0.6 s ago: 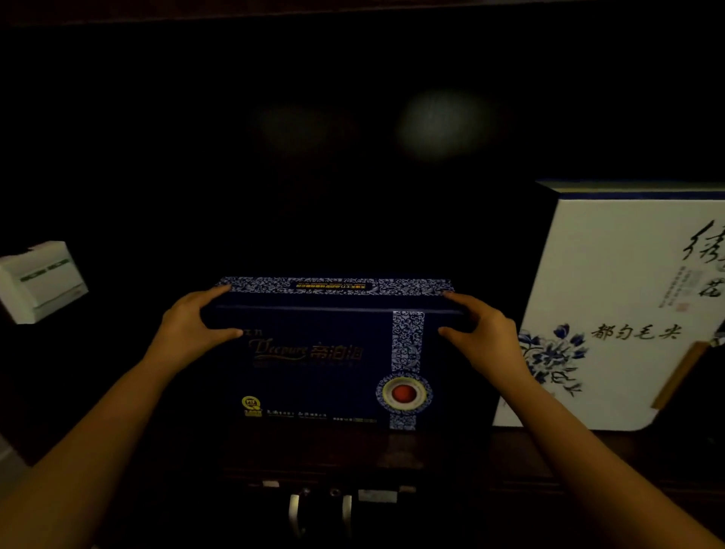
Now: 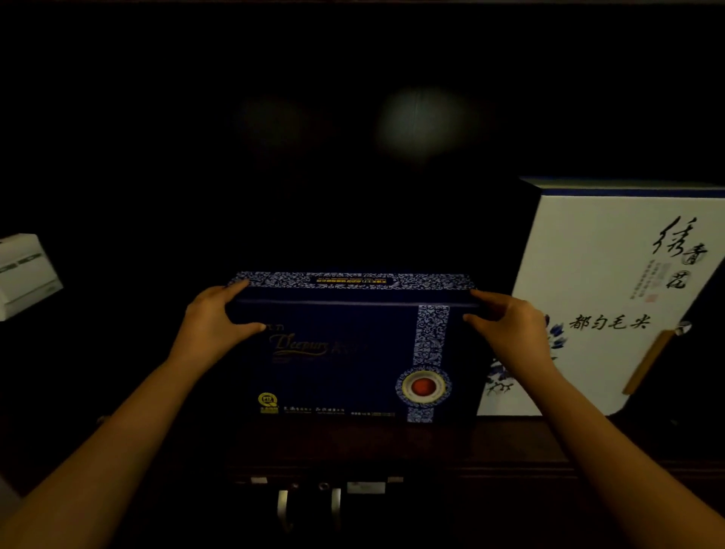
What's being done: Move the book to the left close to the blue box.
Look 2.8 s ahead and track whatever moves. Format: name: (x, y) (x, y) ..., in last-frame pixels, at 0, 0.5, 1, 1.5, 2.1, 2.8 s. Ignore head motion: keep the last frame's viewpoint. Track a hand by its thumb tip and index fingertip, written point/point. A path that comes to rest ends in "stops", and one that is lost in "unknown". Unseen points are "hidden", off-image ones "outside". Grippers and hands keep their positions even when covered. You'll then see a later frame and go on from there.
white book-style box with blue flowers: (606, 300) (606, 300) (606, 300) (596, 303) (579, 308) (575, 310)
left hand: (260, 328)/(242, 279) (257, 336)/(242, 283) (344, 262)/(308, 212) (550, 231)/(529, 190) (522, 225)/(505, 191) (514, 232)/(495, 193)
right hand: (465, 314)/(473, 287) (467, 321)/(475, 291) (715, 251)/outside (696, 254)/outside (687, 256)/(712, 222) (692, 255)/(716, 220)

